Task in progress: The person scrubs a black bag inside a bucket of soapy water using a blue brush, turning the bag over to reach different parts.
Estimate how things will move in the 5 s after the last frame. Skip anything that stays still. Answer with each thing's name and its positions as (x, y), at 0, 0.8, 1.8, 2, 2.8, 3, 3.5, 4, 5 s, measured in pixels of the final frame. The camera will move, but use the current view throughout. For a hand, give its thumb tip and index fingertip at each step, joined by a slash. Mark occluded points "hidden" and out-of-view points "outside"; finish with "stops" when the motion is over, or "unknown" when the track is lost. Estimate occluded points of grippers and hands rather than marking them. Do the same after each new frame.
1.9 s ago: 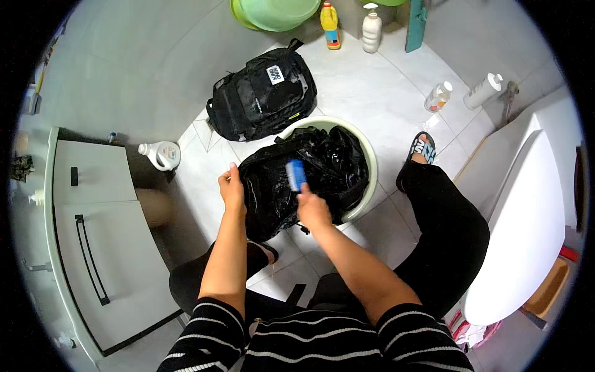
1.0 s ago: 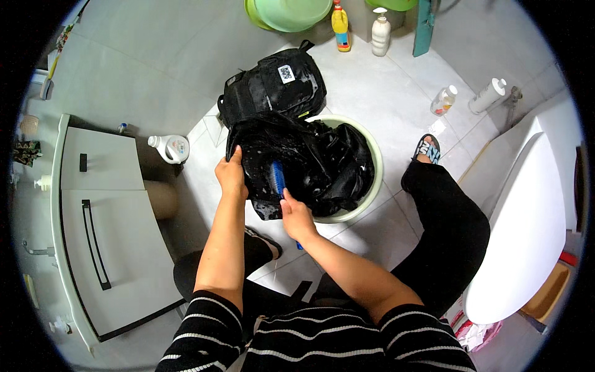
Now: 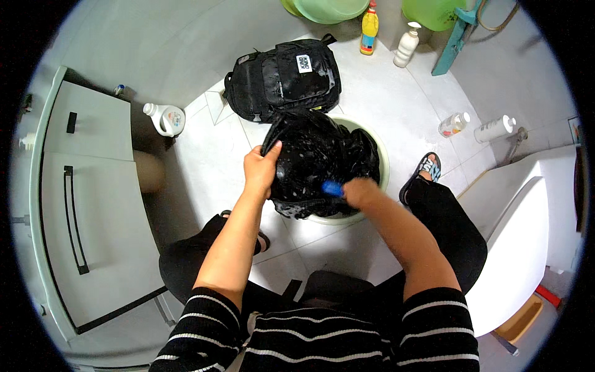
blue scrub brush: (338, 191) (330, 187) (342, 190) (345, 161) (344, 152) (340, 191) (344, 169) (322, 136) (336, 179)
left hand: (279, 143)/(279, 150) (270, 144)/(269, 152) (305, 158)/(297, 158) (293, 155)/(282, 157) (302, 159)/(292, 160) (309, 159)/(297, 160) (308, 165)/(297, 166) (283, 151)/(284, 151) (314, 161)/(307, 166)
right hand: (349, 194)/(351, 192) (331, 191)/(331, 186) (360, 191)/(362, 190) (357, 169)/(361, 168) (360, 154)/(362, 155) (358, 196)/(360, 195) (369, 173)/(368, 171) (336, 151)/(333, 147) (345, 189)/(341, 190)

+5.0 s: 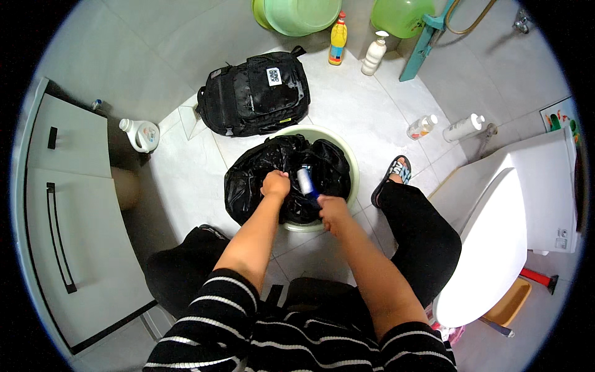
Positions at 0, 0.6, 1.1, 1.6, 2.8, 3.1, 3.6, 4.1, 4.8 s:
blue scrub brush: (309, 188) (292, 182) (296, 201) (300, 189) (330, 157) (308, 198) (303, 179) (302, 183) (306, 207)
left hand: (287, 171)/(281, 176) (262, 182)/(264, 184) (252, 172)/(259, 174) (259, 175)/(265, 178) (266, 176)/(269, 180) (264, 178)/(267, 183) (269, 177)/(270, 181) stops
right hand: (318, 196)/(314, 198) (298, 202)/(300, 196) (306, 214)/(305, 211) (313, 197)/(312, 195) (342, 164)/(344, 164) (326, 202)/(318, 197) (310, 188)/(310, 185) (315, 195)/(310, 188) (318, 213)/(312, 208)

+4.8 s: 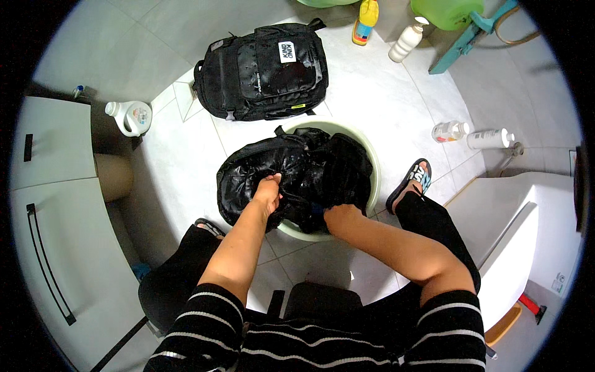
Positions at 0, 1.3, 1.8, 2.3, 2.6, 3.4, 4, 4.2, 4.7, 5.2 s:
blue scrub brush: (319, 210) (319, 172) (319, 200) (321, 202) (326, 195) (342, 173) (339, 200) (336, 184) (381, 136) (370, 136)
left hand: (279, 173)/(278, 179) (283, 174)/(283, 178) (285, 173)/(284, 178) (284, 174)/(283, 180) (286, 172)/(286, 178) (283, 173)/(285, 177) (286, 174)/(284, 177) (299, 166)/(290, 167) (325, 132)/(332, 135) (289, 151)/(290, 149)
right hand: (332, 220)/(325, 211) (334, 177)/(329, 169) (330, 208)/(324, 200) (338, 212)/(329, 204) (326, 182)/(321, 171) (358, 190)/(359, 190) (344, 207)/(347, 207) (347, 196)/(350, 192) (387, 155)/(387, 150) (383, 158)/(377, 153)

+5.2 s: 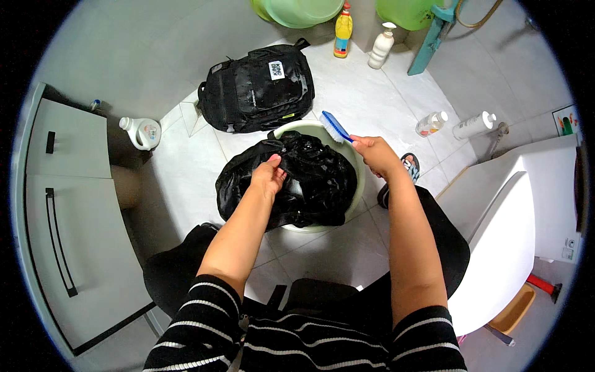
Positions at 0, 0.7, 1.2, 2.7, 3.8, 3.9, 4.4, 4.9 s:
wet black bag: (286, 179) (313, 174) (276, 174) (275, 175) (270, 177) (274, 176) (267, 180) (272, 176)
blue scrub brush: (340, 130) (336, 121) (305, 156) (281, 193) (270, 199) (290, 203) (280, 204) (297, 202)
left hand: (278, 154)/(278, 153) (316, 118)/(314, 108) (269, 185)/(259, 183) (247, 172)/(261, 179) (238, 174)/(245, 175) (241, 174)/(248, 176) (271, 203)/(269, 202) (241, 185)/(248, 184)
right hand: (354, 146)/(350, 145) (346, 143)/(343, 136) (304, 179)/(310, 167) (293, 213)/(294, 202) (284, 220)/(283, 210) (296, 219)/(297, 212) (291, 218)/(292, 210) (296, 217)/(297, 210)

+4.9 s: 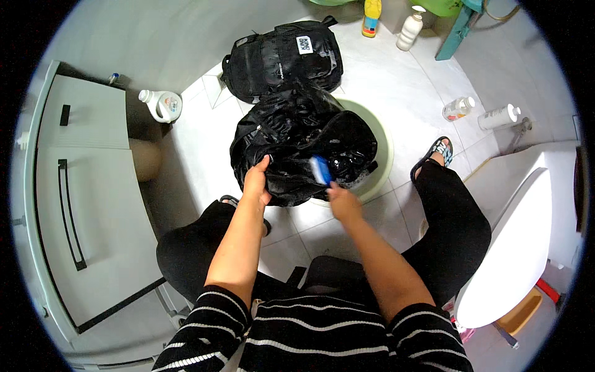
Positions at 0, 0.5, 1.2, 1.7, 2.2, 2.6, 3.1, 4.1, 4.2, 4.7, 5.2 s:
wet black bag: (299, 147) (298, 148) (300, 149) (301, 151) (301, 142) (311, 135) (302, 145) (301, 140) (304, 142) (302, 150) (300, 142)
blue scrub brush: (324, 175) (303, 177) (299, 175) (297, 175) (315, 168) (351, 147) (333, 168) (348, 145) (352, 138) (340, 143) (357, 134)
left hand: (267, 154)/(274, 155) (267, 153)/(275, 154) (272, 144)/(276, 141) (293, 188)/(287, 192) (288, 133)/(288, 129) (284, 105)/(274, 92) (324, 141)/(330, 135) (333, 145)/(338, 127) (331, 184)/(334, 156) (324, 197)/(318, 194) (318, 171)/(316, 168)
right hand: (322, 190)/(323, 183) (314, 194)/(315, 187) (313, 207)/(315, 191) (313, 194)/(315, 179) (324, 189)/(325, 182) (357, 165)/(361, 156) (341, 184)/(345, 179) (357, 163)/(361, 158) (360, 158)/(364, 152) (351, 162)/(355, 155) (363, 148)/(366, 147)

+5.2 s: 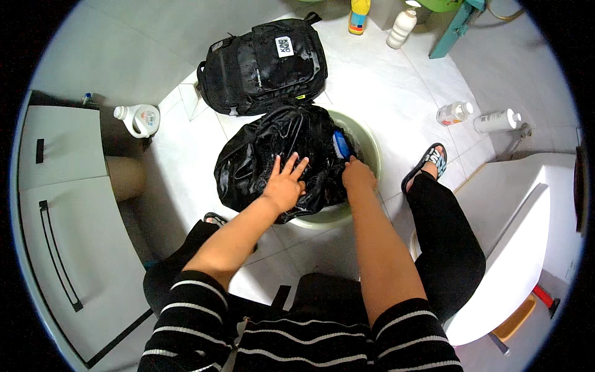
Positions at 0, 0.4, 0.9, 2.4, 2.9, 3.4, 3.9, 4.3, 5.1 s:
blue scrub brush: (343, 148) (341, 151) (330, 186) (318, 172) (332, 193) (317, 162) (335, 164) (328, 163) (330, 155)
left hand: (301, 191)/(299, 188) (305, 186)/(304, 185) (296, 210)/(293, 204) (299, 214)/(302, 208) (300, 215)/(305, 209) (299, 216)/(302, 210) (302, 215)/(305, 209) stops
right hand: (350, 163)/(353, 161) (346, 167)/(351, 162) (349, 190)/(349, 188) (325, 181)/(324, 176) (339, 200)/(340, 199) (335, 172)/(337, 172) (352, 175)/(354, 172) (348, 175)/(351, 175) (352, 168)/(350, 161)

